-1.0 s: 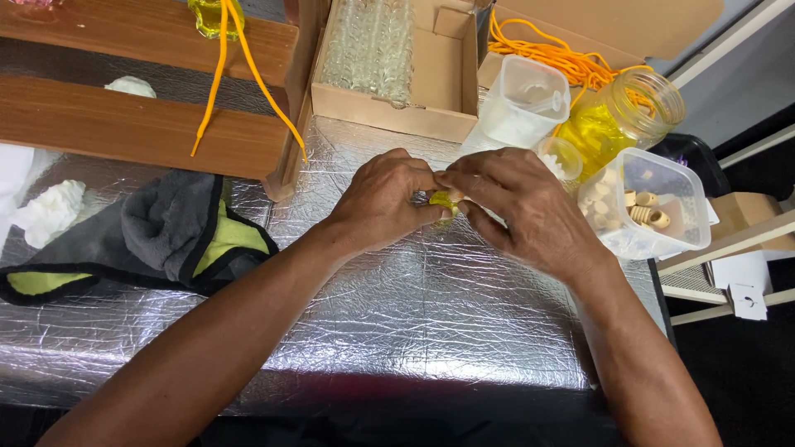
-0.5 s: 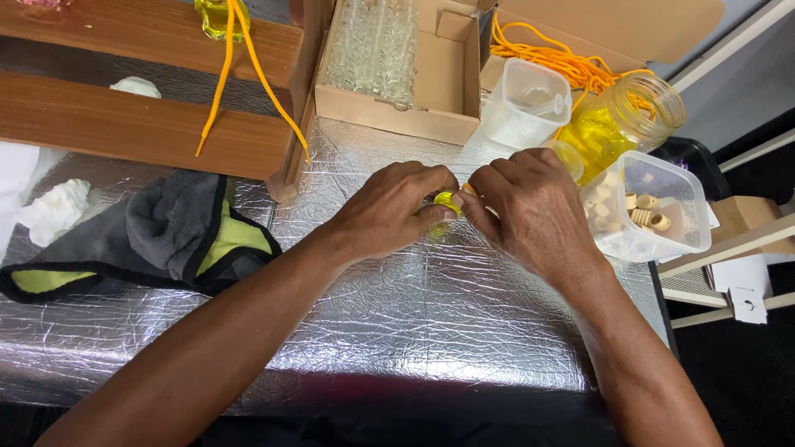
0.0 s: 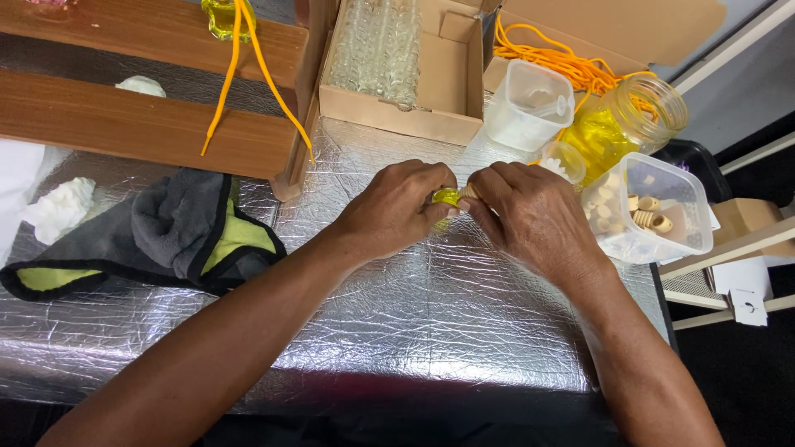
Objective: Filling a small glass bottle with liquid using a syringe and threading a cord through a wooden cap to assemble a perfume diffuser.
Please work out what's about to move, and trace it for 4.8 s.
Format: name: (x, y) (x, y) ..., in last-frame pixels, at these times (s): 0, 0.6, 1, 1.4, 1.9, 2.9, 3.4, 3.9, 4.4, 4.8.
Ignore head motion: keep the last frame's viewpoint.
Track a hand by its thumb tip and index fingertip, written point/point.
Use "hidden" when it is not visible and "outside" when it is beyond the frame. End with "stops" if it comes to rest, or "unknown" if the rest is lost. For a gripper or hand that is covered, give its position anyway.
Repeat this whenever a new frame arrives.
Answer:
small glass bottle of yellow liquid: (445, 197) (446, 197) (448, 198) (446, 200) (448, 202) (451, 203) (454, 204) (453, 216) (448, 219) (445, 207)
ribbed wooden cap: (467, 194) (468, 192) (472, 195) (465, 200) hidden hidden (473, 195) (474, 206) (472, 214) (470, 201)
left hand: (446, 206)/(452, 193) (446, 206)/(449, 195) (447, 208)/(451, 195) (448, 211)/(453, 196) (449, 210)/(453, 197) (455, 213)/(460, 199) (451, 200)/(461, 197) (458, 207)/(462, 212) (466, 221)/(464, 224) (464, 223)/(463, 213)
right hand: (466, 201)/(480, 195) (478, 199)/(474, 185) (468, 204)/(473, 169) (467, 199)/(487, 199) (467, 193)/(492, 216) (464, 196)/(477, 198) (471, 201)/(469, 176) (470, 212)/(489, 210) (465, 214)/(488, 217) (467, 191)/(487, 228)

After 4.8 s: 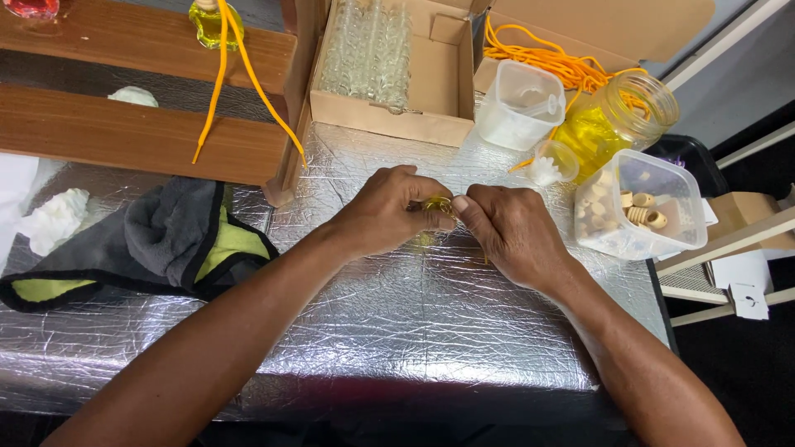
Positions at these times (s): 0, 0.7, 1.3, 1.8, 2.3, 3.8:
small glass bottle of yellow liquid: (437, 209) (434, 184) (438, 204) (441, 204) (446, 232) hidden
ribbed wooden cap: (461, 202) (456, 181) (456, 196) (454, 191) (462, 215) hidden
orange cord: hidden (475, 211) (518, 162) (464, 229) (471, 216) (461, 182)
left hand: (457, 224)/(455, 214) (455, 196)/(448, 179) (455, 210)/(455, 195) (458, 200)/(462, 192) (465, 222)/(458, 222) (414, 166)/(428, 165)
right hand: (458, 192)/(479, 229) (467, 185)/(468, 200) (534, 142)/(533, 151) (468, 195)/(470, 186) (470, 190)/(473, 191) (522, 195)/(522, 211)

